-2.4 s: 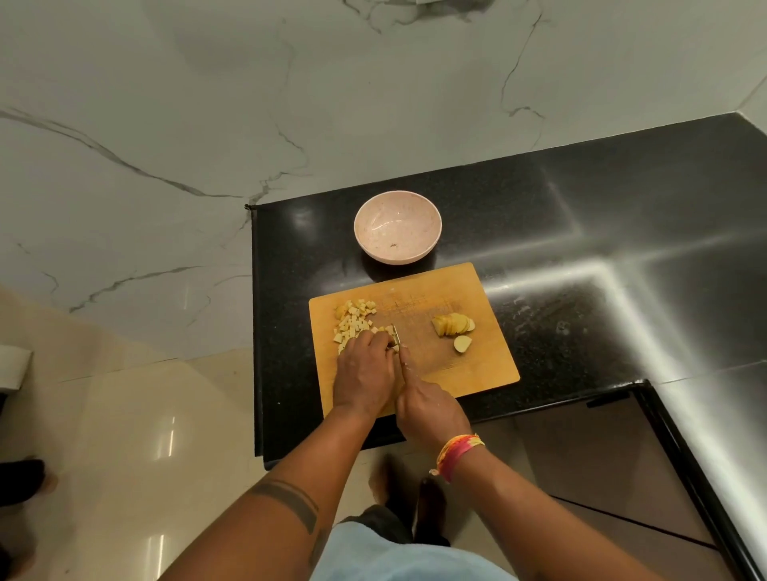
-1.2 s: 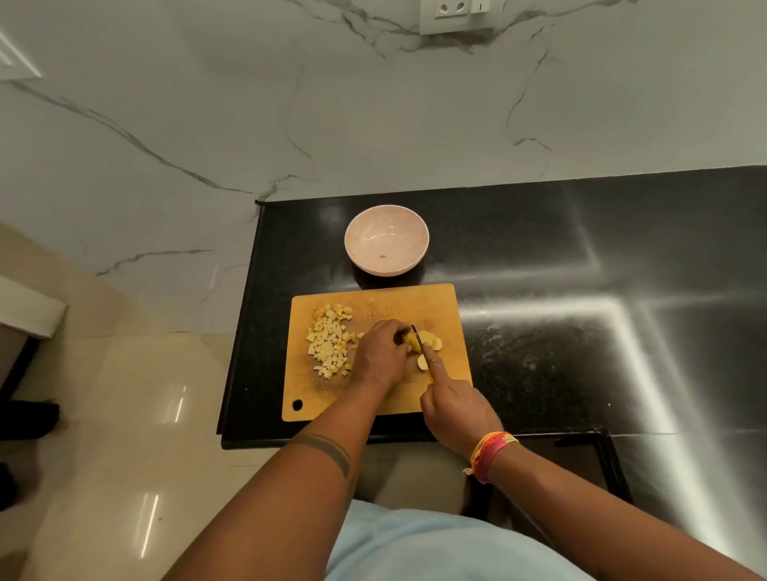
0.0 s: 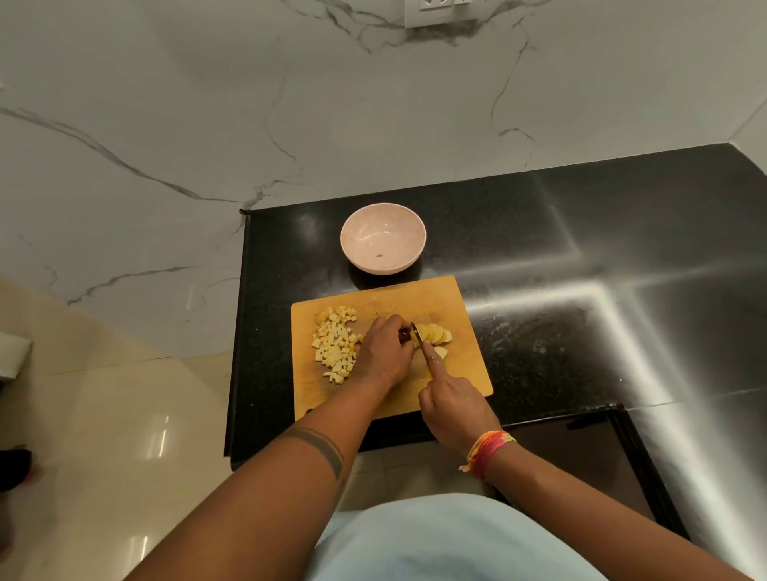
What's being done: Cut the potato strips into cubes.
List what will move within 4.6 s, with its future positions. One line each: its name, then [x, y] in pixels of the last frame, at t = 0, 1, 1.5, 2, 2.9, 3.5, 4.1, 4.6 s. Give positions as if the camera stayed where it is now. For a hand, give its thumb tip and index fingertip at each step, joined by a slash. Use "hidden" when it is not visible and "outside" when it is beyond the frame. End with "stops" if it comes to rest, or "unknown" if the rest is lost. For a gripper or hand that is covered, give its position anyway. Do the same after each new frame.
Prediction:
small kitchen knife: [418, 337] [414, 353] [406, 352] [405, 351] [414, 362] [415, 339] [401, 349] [409, 362]
potato slice cut into strips: [412, 334] [401, 349] stops
left hand: [412, 340]/[408, 328] [401, 355]/[398, 336] [398, 354]/[395, 339] [394, 349]/[395, 345] [395, 349]/[392, 344] [396, 351]/[396, 340] [393, 349]/[394, 345] [392, 346]/[392, 340]
right hand: [429, 389]/[428, 338] [425, 405]/[421, 352] [419, 405]/[416, 352] [422, 413]/[419, 358] [427, 414]/[426, 359] [425, 392]/[424, 340] [414, 400]/[410, 349] [426, 416]/[424, 359]

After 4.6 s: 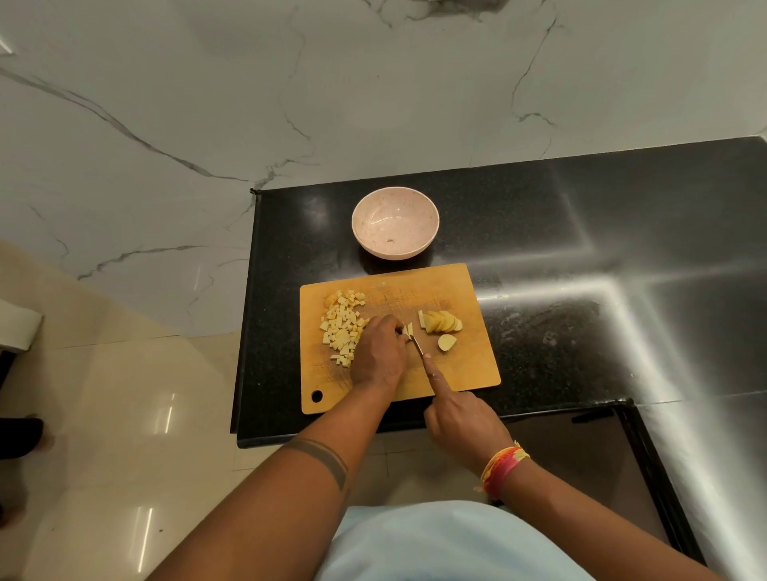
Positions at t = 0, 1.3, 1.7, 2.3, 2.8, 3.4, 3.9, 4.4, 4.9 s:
small kitchen knife: [418, 349] [425, 329] [429, 324] [422, 329] [414, 324] [420, 343] [404, 325] [407, 334] [407, 326]
left hand: [401, 332]/[401, 326] [416, 323]/[406, 309] [420, 325]/[408, 309] [404, 324]/[405, 308] [403, 322]/[402, 311] [404, 325]/[401, 313] [397, 324]/[394, 312] [401, 322]/[394, 314] [393, 322]/[390, 313]
right hand: [433, 402]/[434, 346] [430, 380]/[433, 331] [433, 375]/[438, 326] [427, 383]/[431, 333] [424, 375]/[422, 327] [432, 400]/[432, 344] [416, 373]/[412, 327] [422, 394]/[420, 340] [414, 383]/[419, 332]

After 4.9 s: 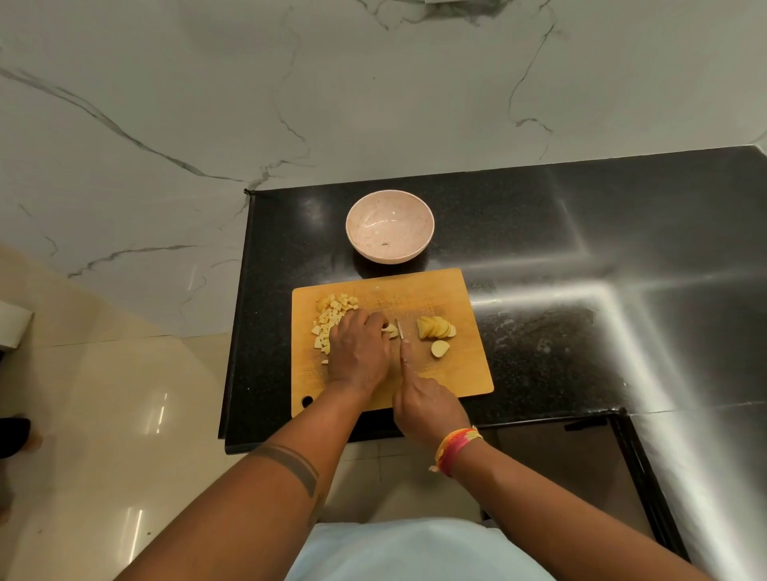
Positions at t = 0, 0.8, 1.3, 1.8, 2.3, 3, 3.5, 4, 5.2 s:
small kitchen knife: [400, 332] [436, 317] [428, 336] [408, 334] [405, 333] [413, 349] [401, 337] [415, 354] [411, 333]
potato slice cut into strips: [423, 327] [425, 325] [415, 340] [401, 335] stops
left hand: [386, 328]/[383, 318] [422, 330]/[422, 318] [413, 344]/[415, 323] [400, 341]/[397, 323] [396, 338]/[397, 330] [395, 338]/[395, 325] [392, 337]/[394, 331] [392, 334]/[393, 325] [395, 332]/[397, 316]
right hand: [406, 390]/[412, 338] [441, 370]/[449, 322] [431, 396]/[439, 342] [416, 389]/[418, 336] [411, 389]/[413, 337] [422, 410]/[427, 353] [412, 393]/[412, 340] [426, 416]/[430, 357] [420, 389]/[421, 335]

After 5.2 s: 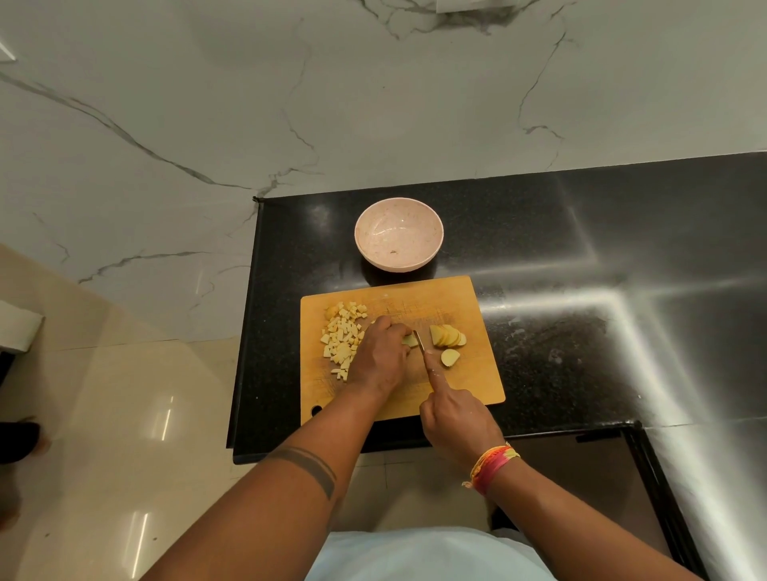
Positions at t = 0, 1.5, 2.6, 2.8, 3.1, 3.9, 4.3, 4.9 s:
small kitchen knife: [421, 343] [409, 343] [442, 324] [449, 327] [453, 329] [435, 338] [423, 346] [418, 339]
potato slice cut into strips: [436, 334] [436, 334] [439, 333] [440, 333] [440, 333] [424, 340] [414, 344] [413, 344]
left hand: [404, 341]/[406, 325] [401, 338]/[400, 330] [428, 331]/[430, 315] [438, 339]/[438, 322] [435, 338]/[434, 324] [417, 348]/[412, 327] [411, 347]/[408, 327] [409, 346]/[410, 332]
right hand: [430, 400]/[431, 345] [420, 402]/[420, 348] [445, 382]/[454, 330] [453, 382]/[461, 332] [457, 384]/[466, 333] [439, 396]/[445, 344] [432, 403]/[435, 349] [428, 394]/[428, 341]

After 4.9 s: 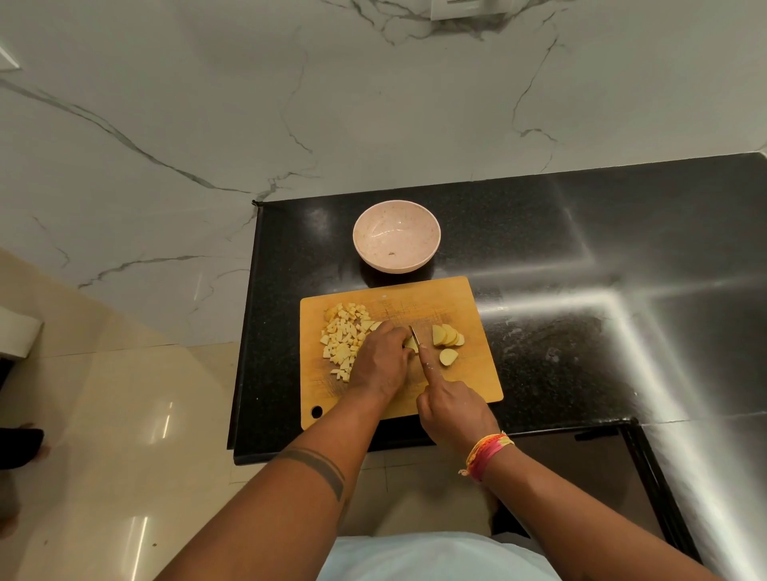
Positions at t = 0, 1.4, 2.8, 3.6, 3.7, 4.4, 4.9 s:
small kitchen knife: [416, 339] [412, 345] [423, 346] [422, 363] [422, 361] [409, 345] [406, 347]
right hand: [426, 393]/[426, 340] [422, 404]/[423, 352] [433, 404]/[434, 347] [435, 426]/[439, 367] [436, 424]/[441, 365] [422, 405]/[422, 351] [420, 403]/[419, 350]

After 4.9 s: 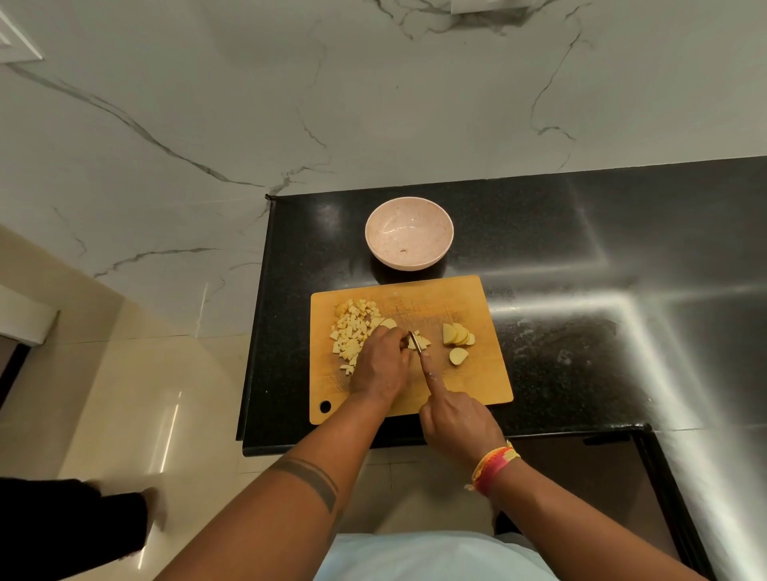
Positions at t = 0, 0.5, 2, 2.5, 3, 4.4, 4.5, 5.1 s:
small kitchen knife: [416, 345] [419, 354] [465, 331] [436, 340] [426, 337] [441, 347] [437, 344] [420, 337]
potato slice cut into strips: [448, 334] [448, 334] [455, 335] [425, 340] stops
left hand: [405, 345]/[406, 330] [408, 340]/[406, 335] [450, 339]/[453, 322] [422, 345]/[424, 325] [417, 343]/[416, 325] [427, 343]/[418, 321] [423, 343]/[418, 322] [414, 338]/[413, 332]
right hand: [429, 402]/[429, 348] [430, 415]/[431, 358] [468, 388]/[479, 336] [439, 399]/[445, 346] [436, 394]/[439, 342] [447, 408]/[454, 350] [442, 403]/[447, 346] [434, 393]/[432, 342]

